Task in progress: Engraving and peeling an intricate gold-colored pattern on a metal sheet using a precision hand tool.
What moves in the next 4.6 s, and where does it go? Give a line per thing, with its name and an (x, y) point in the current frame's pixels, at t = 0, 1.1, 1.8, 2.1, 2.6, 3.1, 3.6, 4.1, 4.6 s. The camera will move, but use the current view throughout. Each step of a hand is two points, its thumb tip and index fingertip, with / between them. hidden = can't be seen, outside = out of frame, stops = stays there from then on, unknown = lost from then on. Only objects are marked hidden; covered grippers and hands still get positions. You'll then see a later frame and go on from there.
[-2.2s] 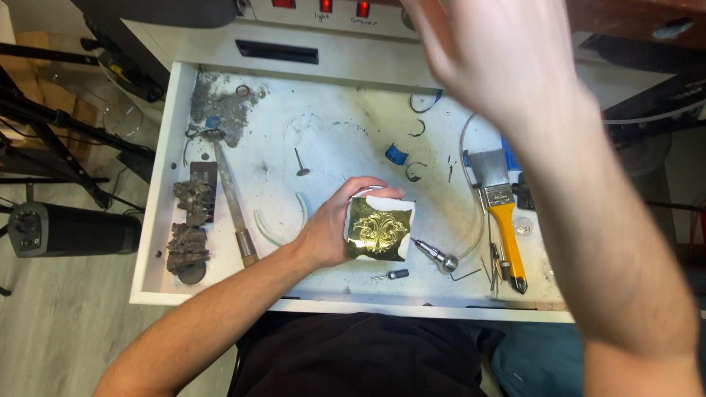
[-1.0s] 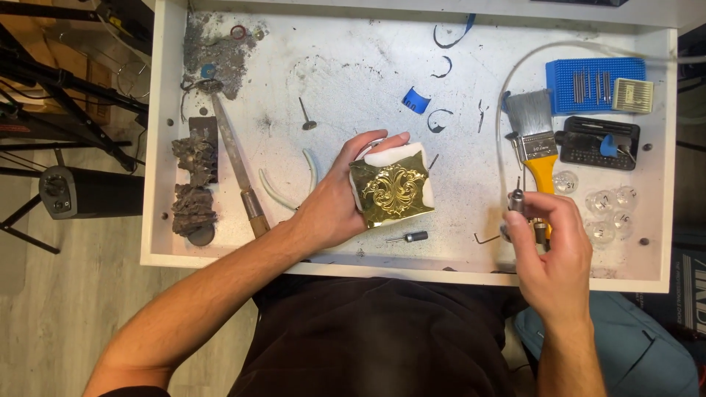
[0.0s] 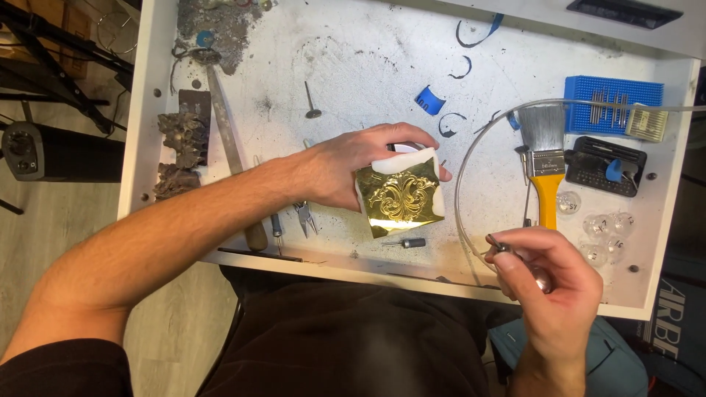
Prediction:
metal engraving handpiece with air hose: (525, 268) (472, 202) (471, 231) (474, 235) (490, 249) (505, 231) (495, 223) (497, 219) (491, 228)
left hand: (407, 213)/(444, 181) (406, 209)/(431, 179) (416, 232)/(429, 159) (399, 250)/(384, 153) (375, 186)/(464, 160) (421, 220)/(435, 160) (417, 219)/(437, 165) (420, 225)/(430, 164) (422, 223)/(427, 177)
right hand: (499, 254)/(500, 238) (440, 188)/(447, 177) (444, 223)/(448, 204) (447, 227)/(451, 210) (454, 232)/(461, 223) (473, 217)/(470, 202) (458, 213)/(449, 194) (469, 212)/(464, 193) (457, 215)/(447, 198)

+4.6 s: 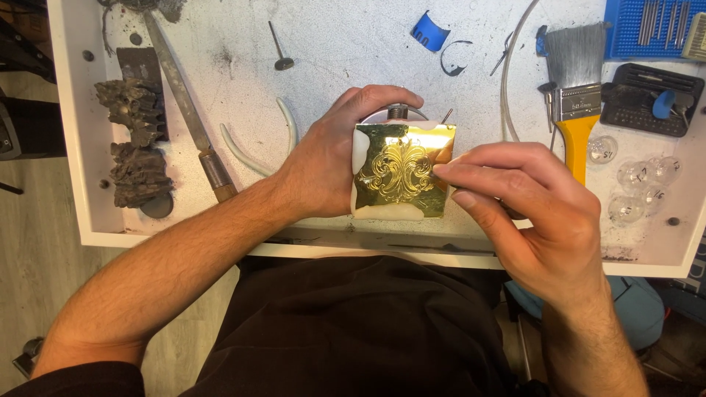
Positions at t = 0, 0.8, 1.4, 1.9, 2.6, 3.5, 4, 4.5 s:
metal engraving handpiece with air hose: (504, 206) hidden hidden (489, 177) hidden (483, 172) (474, 178) (476, 178)
left hand: (420, 194)/(423, 138) (420, 191)/(422, 141) (418, 189)/(423, 134) (417, 190)/(427, 140) (416, 199)/(419, 113) (405, 195)/(414, 115) (395, 187)/(393, 169) (402, 193)/(396, 170)
right hand: (460, 189)/(448, 168) (441, 197)/(422, 172) (443, 197)/(422, 174) (431, 197)/(411, 180) (437, 193)/(414, 173) (430, 191)/(409, 179) (431, 196)/(414, 181) (439, 191)/(413, 185)

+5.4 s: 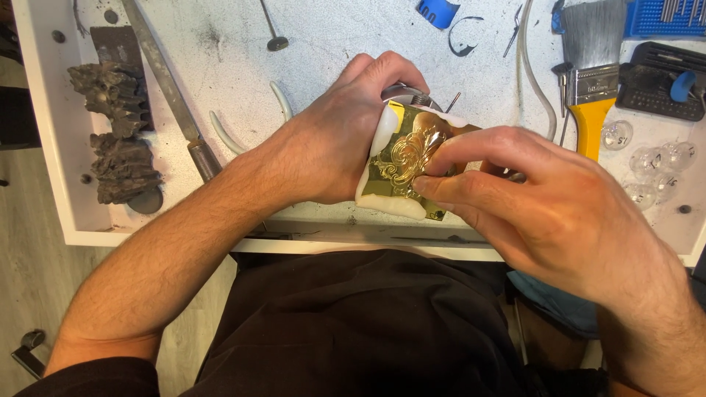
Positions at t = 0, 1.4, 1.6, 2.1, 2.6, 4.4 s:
metal engraving handpiece with air hose: (499, 172) (489, 168) (492, 166) (495, 168) (494, 172) (663, 267)
left hand: (410, 181)/(408, 160) (421, 182)/(411, 147) (424, 181)/(412, 154) (417, 178)/(406, 151) (414, 176)/(405, 155) (409, 189)/(421, 99)
right hand: (449, 195)/(436, 189) (445, 193)/(439, 188) (452, 189)/(437, 189) (443, 191)/(425, 181) (442, 195)/(426, 183) (632, 266)/(642, 218)

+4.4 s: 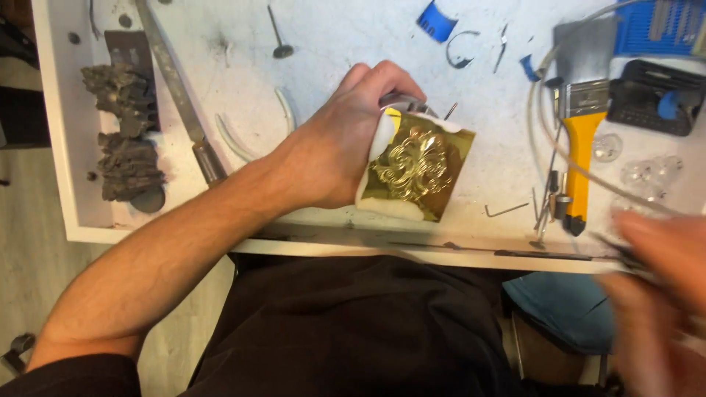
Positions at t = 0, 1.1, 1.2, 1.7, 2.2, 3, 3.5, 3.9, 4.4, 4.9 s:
metal engraving handpiece with air hose: (645, 270) (493, 190) (491, 190) (494, 189) (492, 189) (485, 184) stops
left hand: (406, 192)/(417, 107) (412, 199)/(411, 138) (402, 194)/(413, 125) (411, 191)/(406, 149) (411, 195)/(414, 123) (414, 185)/(406, 153) (411, 180)/(400, 162) (417, 182)/(405, 155) (416, 183)/(409, 146) (419, 181)/(403, 157)
right hand: (617, 270)/(625, 223) (442, 203)/(419, 183) (437, 205)/(419, 184) (437, 204)/(416, 186) (438, 207)/(418, 190) (440, 202)/(424, 197) (434, 195)/(423, 193) stops

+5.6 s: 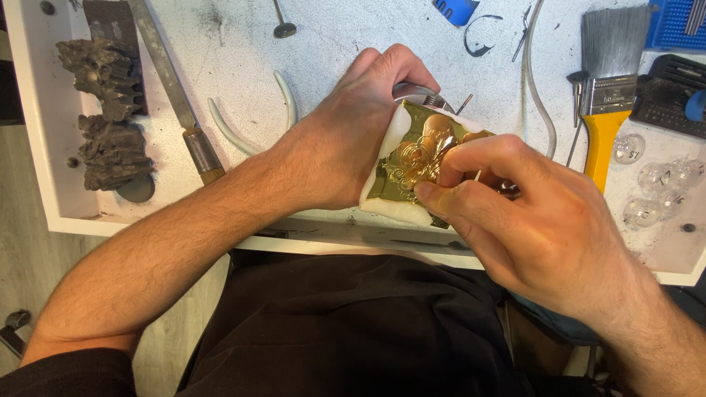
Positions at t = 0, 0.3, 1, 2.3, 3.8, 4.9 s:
metal engraving handpiece with air hose: (501, 186) (500, 187) (498, 188) (490, 188) (516, 188) (499, 180)
left hand: (428, 179)/(428, 123) (430, 182)/(425, 133) (427, 175)/(427, 121) (434, 180)/(412, 154) (422, 181)/(426, 123) (424, 178)/(410, 152)
right hand: (444, 189)/(431, 193) (443, 191)/(430, 194) (437, 193)/(435, 197) (427, 191)/(442, 204) (450, 191)/(448, 198) (431, 187)/(484, 211)

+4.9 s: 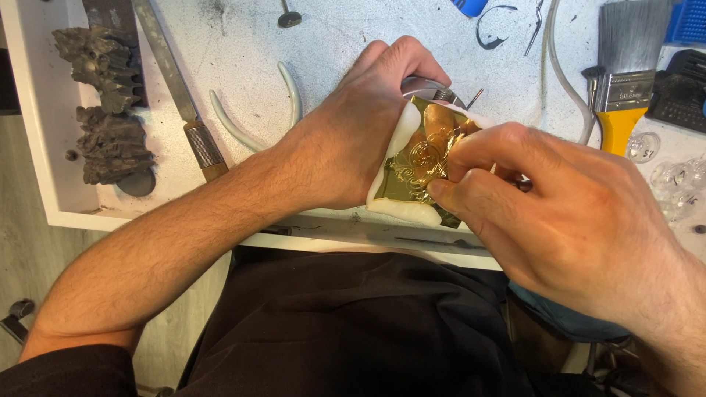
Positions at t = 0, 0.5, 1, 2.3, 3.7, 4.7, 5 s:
left hand: (434, 176)/(420, 149) (427, 177)/(439, 103) (440, 178)/(441, 107) (444, 178)/(432, 131) (429, 147)/(441, 97) (438, 163)/(440, 105) (443, 176)/(439, 111)
right hand: (442, 187)/(497, 212) (441, 189)/(484, 203) (442, 187)/(471, 194) (438, 185)/(466, 200) (436, 185)/(467, 197) (432, 184)/(466, 199) (432, 187)/(469, 204)

